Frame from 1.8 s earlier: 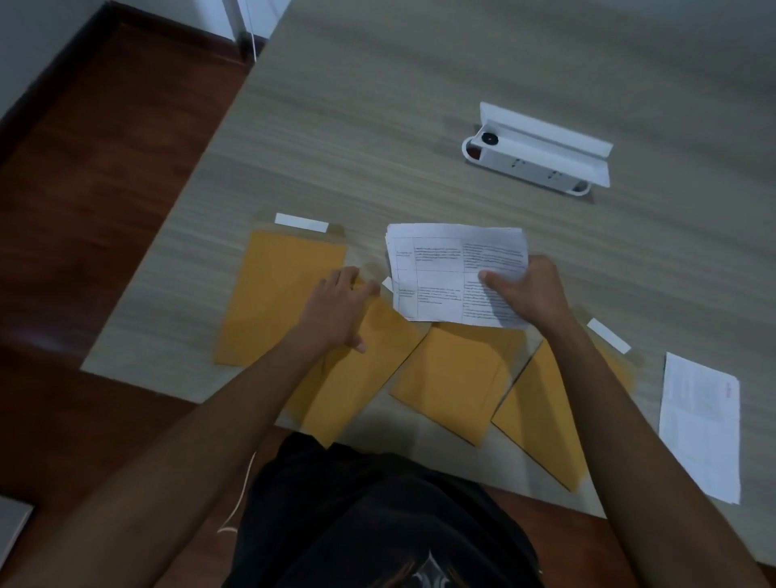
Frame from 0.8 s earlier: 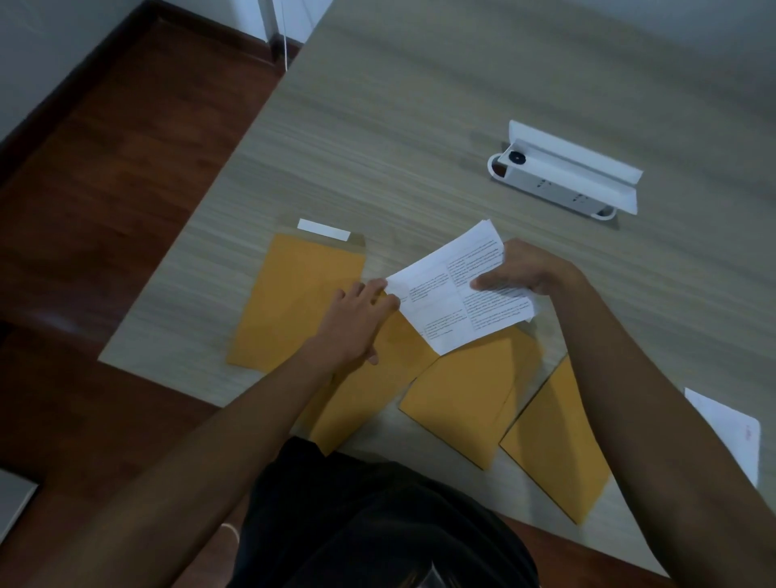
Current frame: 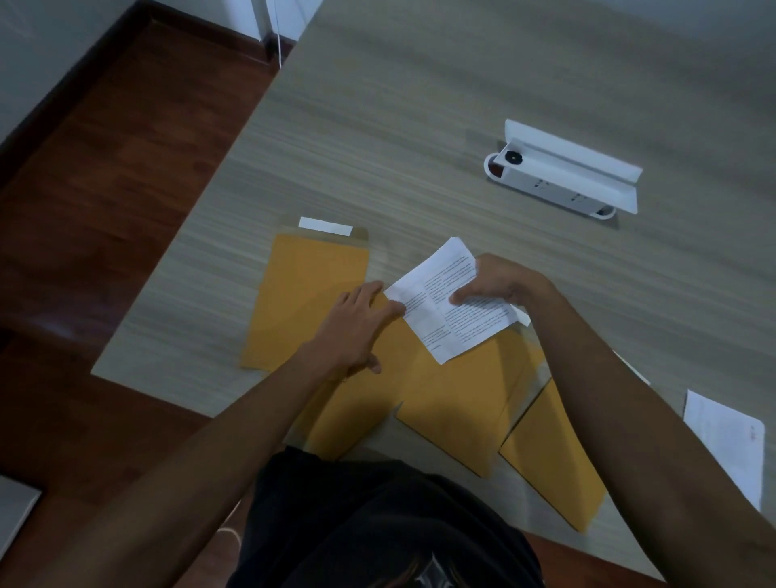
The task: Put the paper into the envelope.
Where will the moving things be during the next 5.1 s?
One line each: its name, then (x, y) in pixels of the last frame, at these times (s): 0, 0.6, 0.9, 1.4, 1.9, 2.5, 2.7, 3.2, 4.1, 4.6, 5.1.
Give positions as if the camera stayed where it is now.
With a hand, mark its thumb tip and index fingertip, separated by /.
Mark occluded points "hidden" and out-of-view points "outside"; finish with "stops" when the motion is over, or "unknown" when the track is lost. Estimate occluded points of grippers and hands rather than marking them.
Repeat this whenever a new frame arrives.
folded printed paper with tables: (446, 301) (447, 309) (438, 315) (434, 318) (438, 327) (438, 336) (449, 343) stops
folded printed paper with red logo: (729, 444) (729, 444) (729, 444) (729, 444) (729, 444) (729, 444) (729, 444) (729, 444) (751, 486) (741, 483) (743, 480)
yellow envelope: (360, 381) (354, 383) (353, 384) (358, 376) (367, 369) (370, 367) (372, 369) (375, 364) stops
left hand: (383, 371)/(400, 303) (426, 388)/(405, 286) (425, 389)/(402, 287) (425, 391)/(405, 288) (433, 397)/(420, 289) (435, 392)/(424, 290) (462, 381)/(438, 290) (594, 412)/(588, 362) (729, 476)/(706, 436) (727, 473)/(706, 435) (731, 466)/(707, 433)
right hand: (452, 306)/(450, 292) (472, 297)/(467, 294) (454, 305)/(450, 302) (450, 313)/(450, 311) (450, 321)/(447, 318) (457, 336)/(436, 326) (491, 324)/(479, 313) (655, 415)/(654, 401) (751, 478)/(773, 500) (733, 467)/(737, 479) (730, 454)/(733, 468)

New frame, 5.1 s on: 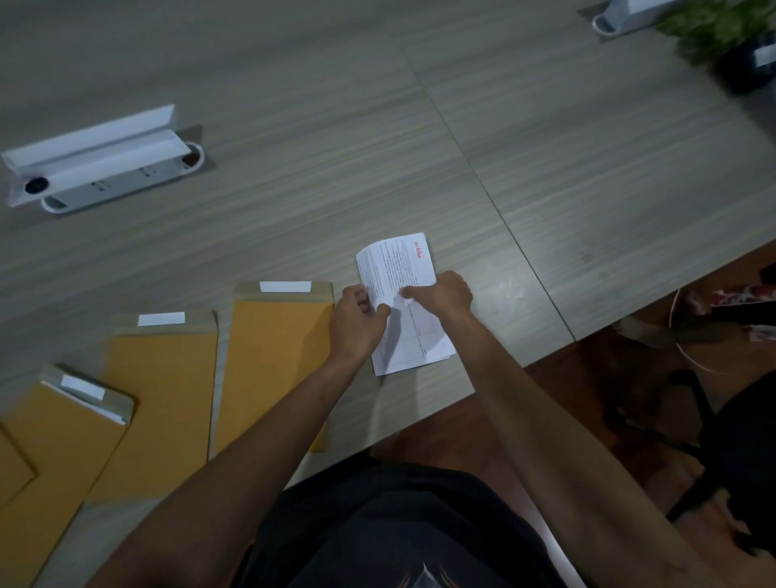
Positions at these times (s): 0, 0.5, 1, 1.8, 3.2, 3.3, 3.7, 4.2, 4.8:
folded printed paper with red logo: (404, 303) (400, 304) (374, 282) (38, 361) outside outside outside outside outside
yellow envelope: (12, 467) (12, 467) (12, 467) (12, 467) (12, 467) (12, 467) (12, 467) (7, 444) (0, 485)
left hand: (384, 302)/(364, 288) (375, 303)/(358, 287) (339, 289)/(321, 278) (17, 399)/(1, 390) outside outside outside outside outside
right hand: (393, 287)/(422, 289) (390, 293)/(409, 289) (363, 272)/(370, 254) (34, 375)/(42, 353) outside outside outside outside/(17, 338) (0, 333)/(11, 316)

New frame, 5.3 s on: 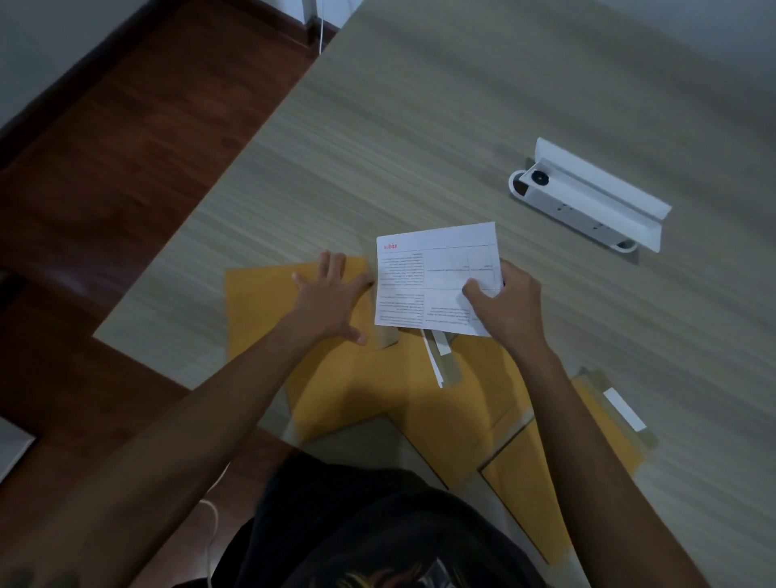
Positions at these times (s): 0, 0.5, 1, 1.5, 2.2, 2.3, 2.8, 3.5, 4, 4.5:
folded printed paper with red logo: (438, 279) (430, 288) (426, 298) (419, 301) (410, 304) (409, 306) (412, 311) (417, 312) (424, 309) (424, 308)
yellow envelope: (301, 309) (299, 310) (302, 308) (302, 308) (313, 314) (317, 315) (324, 313) (328, 320) (336, 320) (336, 314)
left hand: (365, 341)/(369, 274) (363, 342)/(367, 277) (367, 351)/(376, 269) (370, 357)/(377, 253) (381, 359)/(386, 257) (385, 360)/(390, 257) (391, 362)/(396, 258) (377, 369)/(383, 263) (387, 366)/(386, 263) (385, 362)/(379, 262)
right hand: (471, 279)/(473, 269) (466, 286)/(460, 273) (453, 297)/(445, 287) (446, 298)/(443, 294) (429, 297)/(425, 298) (423, 300)/(419, 303) (422, 306)/(419, 311) (432, 314)/(427, 318) (438, 315)/(436, 316) (441, 311)/(436, 315)

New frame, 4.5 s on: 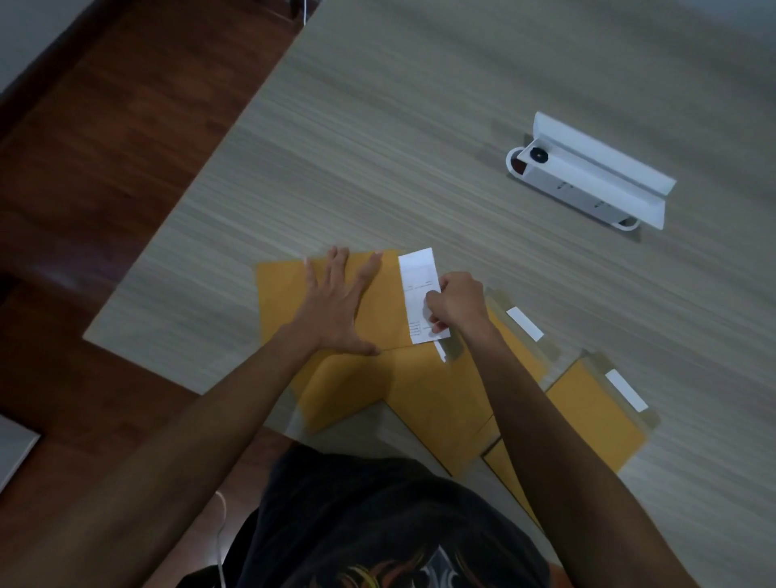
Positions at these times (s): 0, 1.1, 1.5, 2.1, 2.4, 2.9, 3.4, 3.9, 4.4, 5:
folded printed paper with red logo: (422, 296) (454, 276) (455, 273) (457, 280) (455, 277) (449, 271) (447, 253) hidden hidden hidden
yellow envelope: (332, 304) (360, 275) (359, 277) (360, 281) (358, 279) (360, 278) (363, 274) (362, 275) (335, 266) (325, 262)
left hand: (384, 353)/(374, 251) (330, 262)/(319, 256) (326, 267)/(322, 260) (324, 264)/(322, 261) (325, 263)/(324, 260) (324, 258)/(323, 256) (324, 256)/(328, 255) (325, 254)/(318, 253) (311, 269)/(244, 243) (449, 302)/(440, 271)
right hand: (439, 299)/(434, 302) (466, 277)/(461, 284) (467, 275)/(461, 279) (459, 283)/(450, 280) (455, 280)/(449, 275) (446, 275)/(438, 279) (455, 277)/(442, 284) (433, 282)/(442, 262) (413, 268)/(420, 232) (536, 325)/(530, 313)

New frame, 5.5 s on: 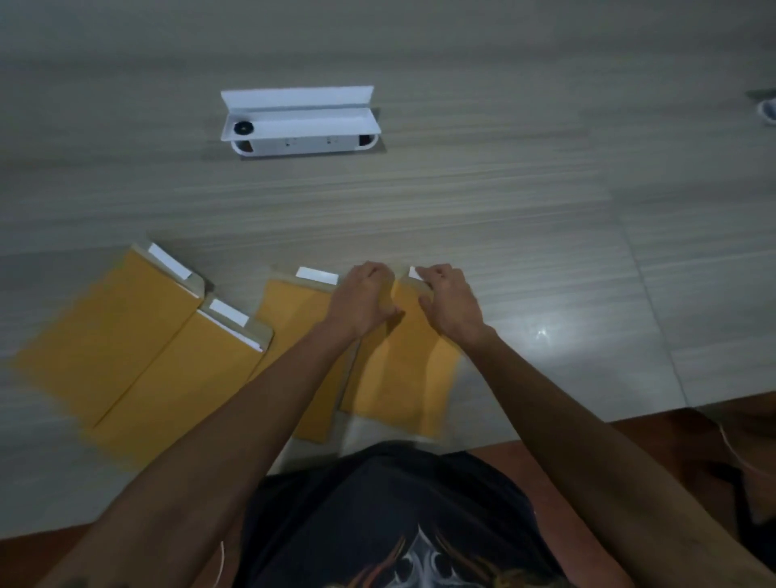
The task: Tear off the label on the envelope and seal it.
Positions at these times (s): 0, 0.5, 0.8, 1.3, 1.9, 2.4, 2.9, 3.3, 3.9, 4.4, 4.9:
yellow envelope: (406, 358) (405, 357) (407, 354) (408, 354) (407, 355) (406, 355) (405, 354) (396, 356) (404, 357) (415, 355) (432, 355)
white adhesive backing strip: (416, 274) (423, 277) (422, 275) (421, 275) (417, 278) (447, 244) (465, 233) stops
left hand: (401, 309)/(388, 270) (413, 322)/(399, 271) (412, 322)/(400, 272) (413, 323)/(399, 271) (413, 323)/(400, 271) (412, 323)/(397, 267) (412, 323)/(400, 274) (375, 326)/(389, 301) (380, 320)/(384, 299) (379, 320)/(394, 290) (297, 314)/(271, 281)
right hand: (423, 295)/(419, 270) (421, 284)/(415, 266) (420, 281)/(413, 266) (418, 281)/(413, 267) (418, 266)/(417, 268) (463, 227)/(461, 217) (471, 268)/(465, 262) (436, 329)/(440, 311) (433, 332)/(437, 310) (454, 333)/(459, 310) (366, 315)/(367, 287)

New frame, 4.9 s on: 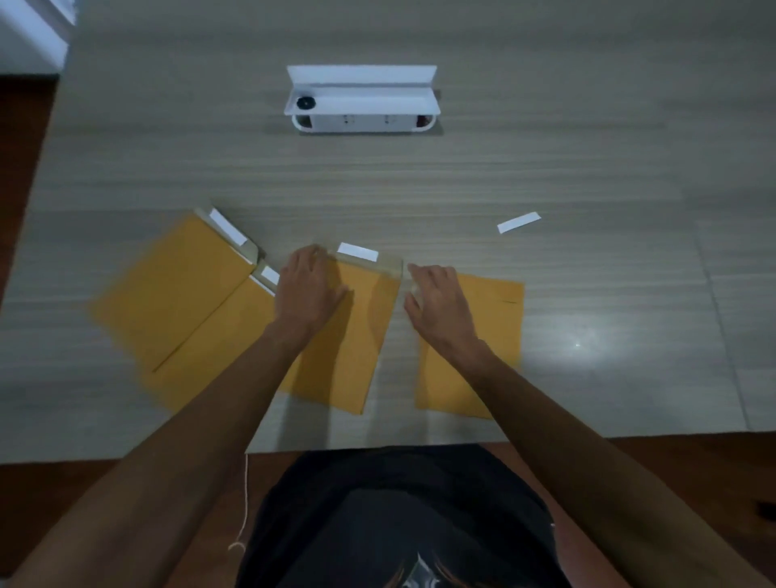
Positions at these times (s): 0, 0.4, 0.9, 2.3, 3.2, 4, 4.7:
yellow envelope: (218, 352) (218, 352) (218, 352) (218, 352) (218, 352) (233, 379) (272, 385)
yellow envelope: (343, 333) (340, 355) (340, 352) (334, 348) (355, 347) (378, 331) (378, 331)
white adhesive backing strip: (358, 252) (375, 274) (373, 275) (430, 228) stops
left hand: (343, 288)/(321, 253) (357, 325)/(344, 265) (358, 323)/(343, 260) (320, 310)/(336, 285) (320, 314)/(328, 287) (273, 318)/(237, 303) (280, 335)/(260, 283)
right hand: (412, 295)/(415, 268) (368, 274)/(370, 254) (367, 275)/(365, 260) (343, 312)/(357, 292) (374, 330)/(409, 314) (287, 326)/(294, 304) (277, 307)/(272, 279)

